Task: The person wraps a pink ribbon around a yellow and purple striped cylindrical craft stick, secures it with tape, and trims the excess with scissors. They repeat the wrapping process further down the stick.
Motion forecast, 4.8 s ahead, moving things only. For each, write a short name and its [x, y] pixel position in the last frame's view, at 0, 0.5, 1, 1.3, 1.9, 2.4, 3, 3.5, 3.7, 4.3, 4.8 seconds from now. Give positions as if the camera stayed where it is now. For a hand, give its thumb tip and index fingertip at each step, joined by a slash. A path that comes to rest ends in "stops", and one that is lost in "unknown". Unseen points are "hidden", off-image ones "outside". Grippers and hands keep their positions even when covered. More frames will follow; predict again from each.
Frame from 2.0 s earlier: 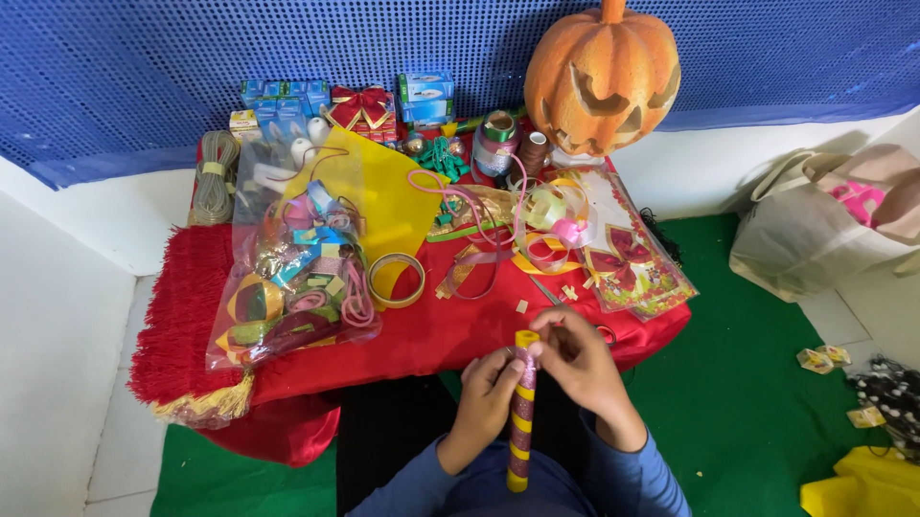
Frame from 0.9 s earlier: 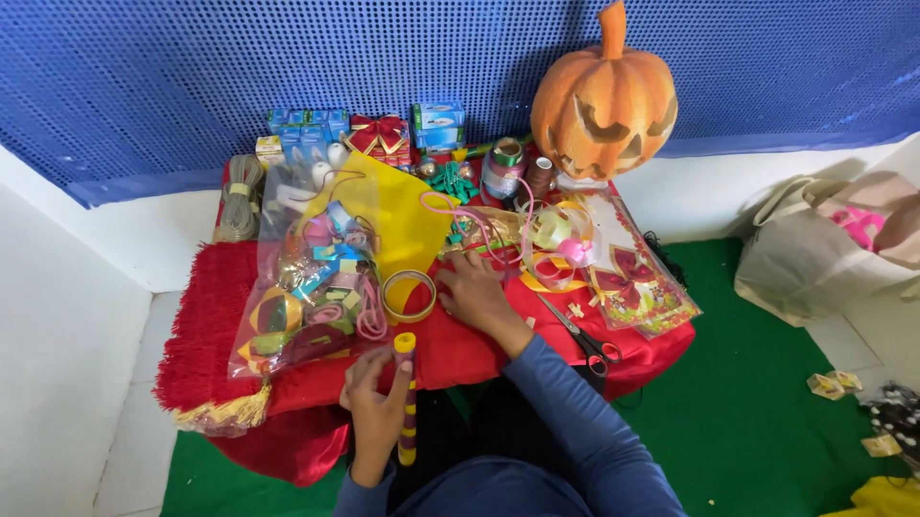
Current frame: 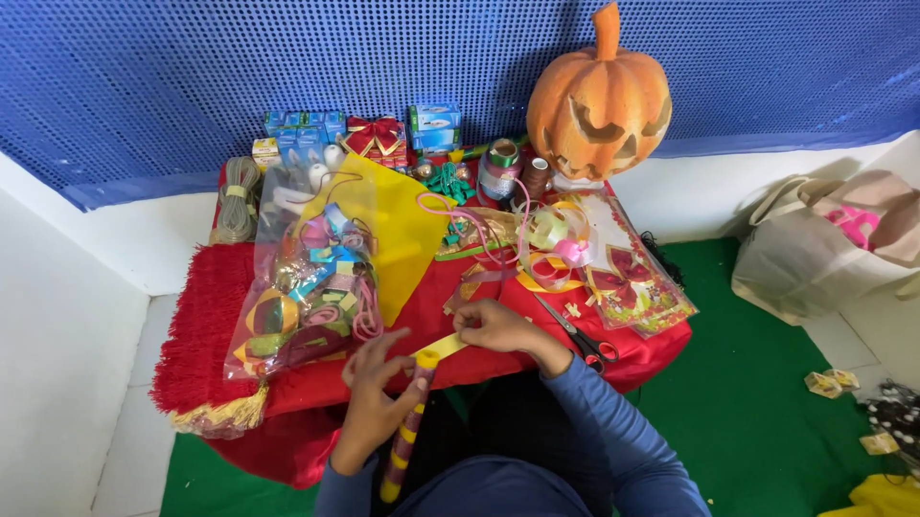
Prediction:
yellow and purple striped stick: [408, 427] [415, 414] [420, 407] [426, 403] [440, 393] [435, 392] [437, 404] [428, 411] stops
roll of tape: [438, 350] [449, 354] [452, 348] [458, 344] [460, 345] [454, 341] [454, 350] [447, 358] stops
scissors with black and red handles: [576, 336] [576, 336] [576, 336] [576, 336] [576, 336] [582, 338] [547, 399] [517, 408] [515, 404] [501, 392] [496, 392]
left hand: [423, 380]/[421, 372] [440, 374]/[434, 374] [451, 370]/[444, 365] [456, 368]/[450, 361] [470, 362]/[462, 355] [466, 352]/[459, 349] [458, 362]/[448, 363] [445, 387]/[434, 374] stops
right hand: [462, 335]/[464, 338] [471, 335]/[474, 344] [473, 325]/[483, 331] [474, 321]/[485, 322] [616, 344]/[616, 337] [595, 368]/[595, 342] [581, 440]/[520, 428] [551, 438]/[496, 445] [551, 424]/[494, 440] [539, 411]/[488, 430] [531, 415]/[480, 426]

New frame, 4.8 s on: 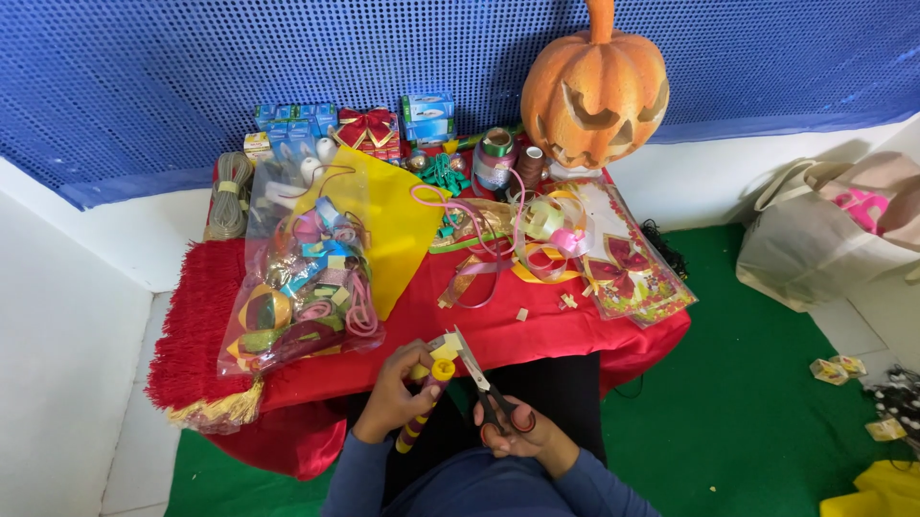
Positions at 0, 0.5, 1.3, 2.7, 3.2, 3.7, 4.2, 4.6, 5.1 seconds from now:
yellow and purple striped stick: [423, 406] [424, 406] [422, 404] [418, 359] [422, 355] [422, 355] [421, 355] [422, 354] [430, 347]
roll of tape: [436, 353] [439, 353] [437, 351] [413, 309] [415, 304] [415, 304] [415, 305] [415, 304] [420, 295]
scissors with black and red handles: [486, 388] [484, 389] [481, 388] [529, 312] [559, 308] hidden hidden hidden hidden
small cut piece of tape: hidden hidden [454, 345] [501, 275] [512, 295] stops
left hand: [436, 388]/[429, 373] [437, 389]/[428, 372] [436, 385]/[427, 368] [428, 313]/[422, 311] [430, 311]/[425, 308] [434, 310]/[425, 304] [435, 309]/[426, 304] [435, 310]/[427, 305] [441, 298]/[428, 296]
right hand: [526, 409]/[476, 420] [524, 409]/[474, 427] [519, 414]/[474, 424] [531, 347]/[532, 316] [578, 329]/[571, 296] [525, 298]/[513, 294] [515, 298]/[513, 295] [510, 301]/[512, 293] [515, 285]/[515, 285]

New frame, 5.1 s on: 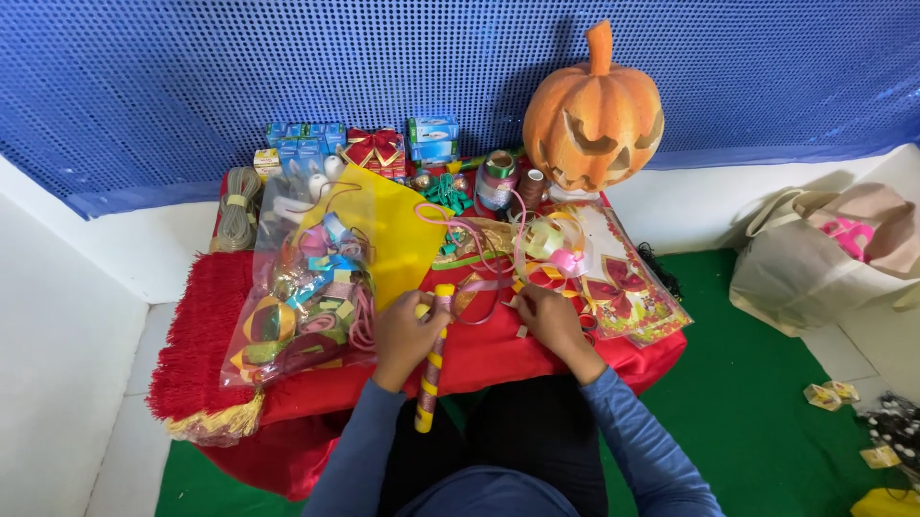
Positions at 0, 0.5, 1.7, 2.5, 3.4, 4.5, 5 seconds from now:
yellow and purple striped stick: [434, 359] [443, 348] [495, 414] stops
roll of tape: [425, 307] [448, 290] [457, 304] stops
small cut piece of tape: [512, 303] [520, 303] [525, 343] [533, 361] [519, 372] stops
left hand: [446, 311]/[434, 309] [469, 294]/[453, 292] [503, 369]/[514, 357] [515, 374]/[516, 357] stops
right hand: [517, 300]/[517, 300] [526, 301]/[523, 296] [531, 343]/[525, 338] [542, 359]/[535, 353] [528, 371]/[535, 340] [525, 374]/[530, 339] [519, 373]/[522, 353]

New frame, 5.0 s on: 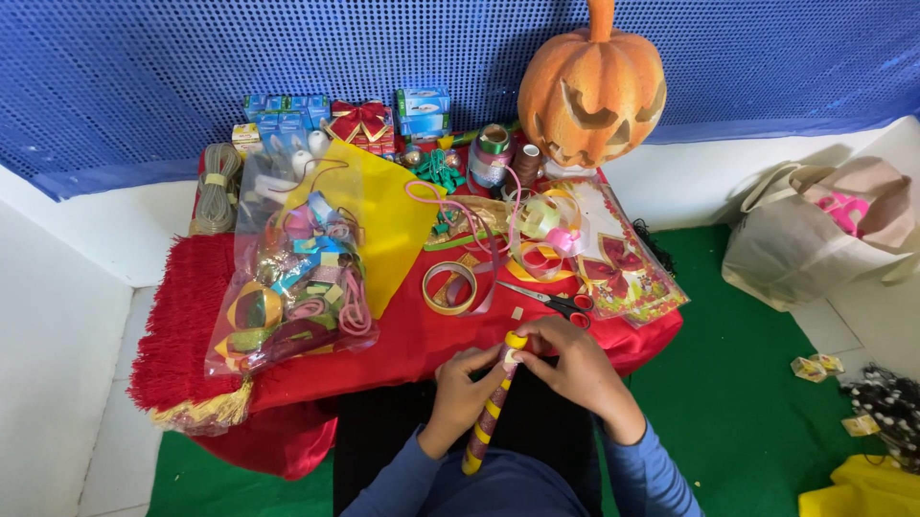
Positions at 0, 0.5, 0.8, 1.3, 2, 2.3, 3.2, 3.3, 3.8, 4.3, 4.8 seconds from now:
small cut piece of tape: [512, 356] [507, 357] [505, 357] [506, 360] [503, 359] [502, 361] [498, 365] stops
left hand: [510, 365]/[507, 344] [509, 368]/[507, 346] [509, 364]/[506, 346] [505, 361]/[505, 349] [500, 354]/[501, 357] [500, 357]/[502, 361] [498, 360]/[501, 381] [497, 361]/[503, 382] [495, 364]/[512, 378] [490, 364]/[498, 386] [489, 361]/[504, 379]
right hand: [515, 358]/[517, 338] [514, 356]/[513, 340] [512, 358]/[514, 341] [509, 361]/[512, 343] [508, 359]/[507, 341] [510, 357]/[506, 348] [507, 374]/[503, 354] [508, 373]/[503, 355] [508, 390]/[503, 355] [504, 375]/[498, 356] [501, 379]/[501, 355]

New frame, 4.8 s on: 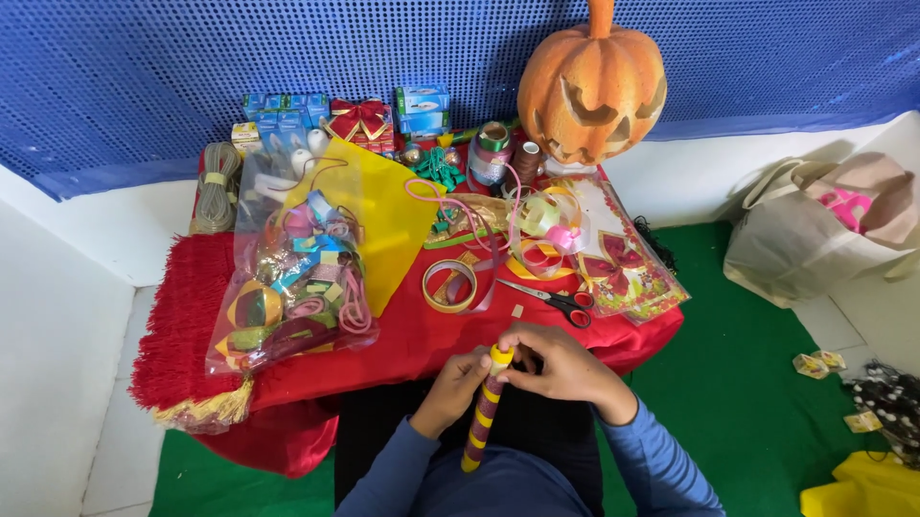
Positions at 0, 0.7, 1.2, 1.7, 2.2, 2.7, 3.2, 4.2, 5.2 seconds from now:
small cut piece of tape: [497, 368] [493, 364] [489, 361] [489, 359] [491, 356] stops
left hand: [489, 358]/[504, 377] [485, 353]/[500, 371] [482, 350]/[506, 358] [482, 347]/[500, 365] stops
right hand: [501, 376]/[501, 352] [500, 366]/[494, 347] [500, 354]/[488, 329] [497, 353]/[493, 341] [497, 350]/[494, 339] stops

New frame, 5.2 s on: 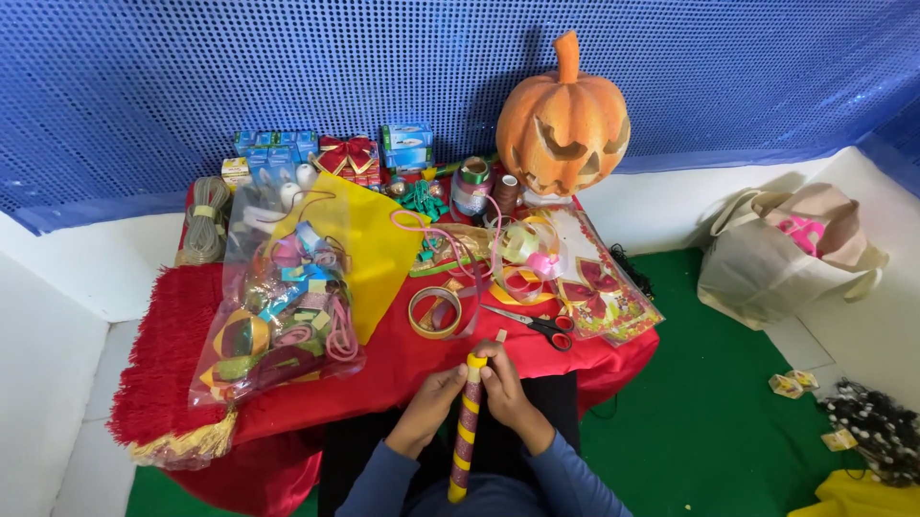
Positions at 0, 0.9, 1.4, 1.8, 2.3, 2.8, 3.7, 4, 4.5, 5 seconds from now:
left hand: [467, 365]/[479, 386] [466, 366]/[478, 388] [466, 367]/[479, 388] [466, 366]/[482, 383] [466, 364]/[484, 379] [464, 363]/[486, 369] [472, 367]/[470, 390] [467, 369]/[484, 376] stops

